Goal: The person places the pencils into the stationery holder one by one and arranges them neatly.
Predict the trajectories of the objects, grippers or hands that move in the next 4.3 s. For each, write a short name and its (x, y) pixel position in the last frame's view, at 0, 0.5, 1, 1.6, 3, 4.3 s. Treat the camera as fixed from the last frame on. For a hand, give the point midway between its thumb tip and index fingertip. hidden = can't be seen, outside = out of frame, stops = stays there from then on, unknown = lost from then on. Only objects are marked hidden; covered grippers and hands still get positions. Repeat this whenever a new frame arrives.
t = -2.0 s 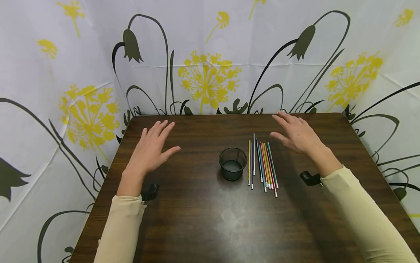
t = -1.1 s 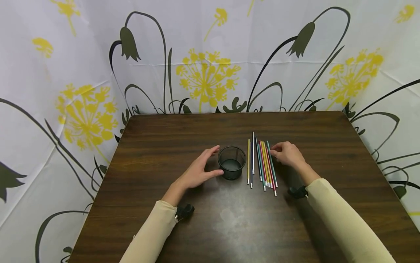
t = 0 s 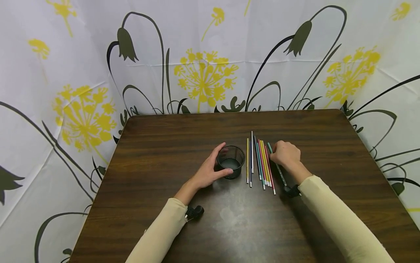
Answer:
green pencil: (277, 164) (279, 157) (265, 130) (238, 145) (231, 150) (229, 148)
right hand: (265, 154) (267, 144) (256, 120) (230, 137) (223, 145) (223, 140)

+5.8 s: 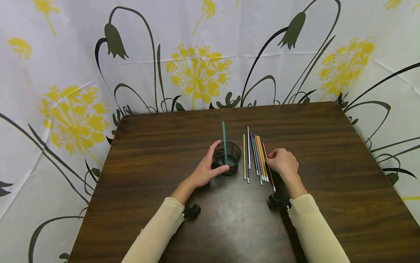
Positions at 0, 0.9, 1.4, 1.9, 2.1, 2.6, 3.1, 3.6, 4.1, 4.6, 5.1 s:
red pencil: (268, 167) (274, 158) (259, 130) (238, 133) (236, 133) (232, 145) (228, 148) (228, 146) stops
right hand: (260, 159) (265, 151) (250, 127) (231, 130) (228, 129) (223, 144) (221, 148) (221, 145) (221, 144) stops

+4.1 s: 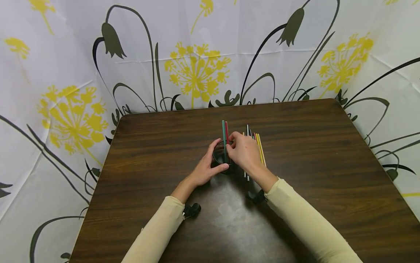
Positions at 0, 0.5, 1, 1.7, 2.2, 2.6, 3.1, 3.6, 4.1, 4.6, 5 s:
yellow pencil: (262, 156) (262, 156) (262, 156) (262, 156) (264, 156) (266, 158) (270, 160) (272, 157) (262, 126) (234, 139) (226, 148)
right hand: (220, 143) (220, 142) (220, 140) (252, 138) (254, 148) (255, 150) (258, 150) (260, 146) (254, 120) (227, 136) (218, 147)

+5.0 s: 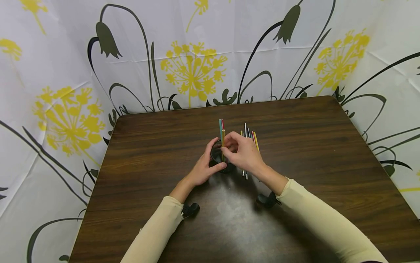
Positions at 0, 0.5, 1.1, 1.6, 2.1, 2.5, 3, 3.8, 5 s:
right hand: (215, 146) (213, 147) (213, 144) (211, 139) (212, 138) (213, 138) (213, 141) (247, 137) (254, 146)

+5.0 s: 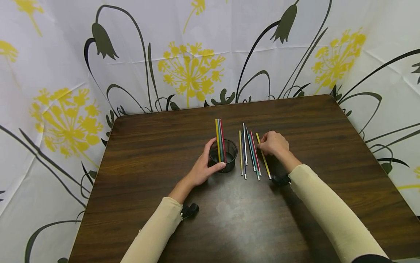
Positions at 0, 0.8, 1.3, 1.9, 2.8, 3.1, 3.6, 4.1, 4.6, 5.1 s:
yellow pencil: (264, 156) (250, 125) (231, 137) (228, 144) (226, 142) stops
right hand: (252, 146) (244, 117) (225, 130) (221, 140) (217, 136) (217, 136) (216, 135) (217, 136) (241, 133) (247, 146)

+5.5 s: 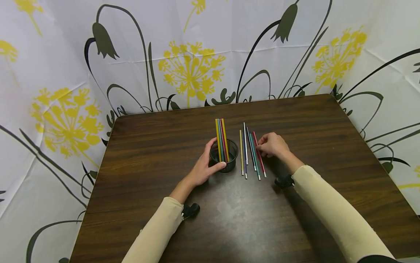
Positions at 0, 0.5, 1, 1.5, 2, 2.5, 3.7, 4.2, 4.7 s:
red pencil: (260, 154) (261, 154) (262, 148) (247, 120) (230, 137) (227, 143) stops
right hand: (249, 147) (251, 147) (251, 139) (239, 112) (221, 133) (218, 139) (216, 138) (216, 140) (229, 131)

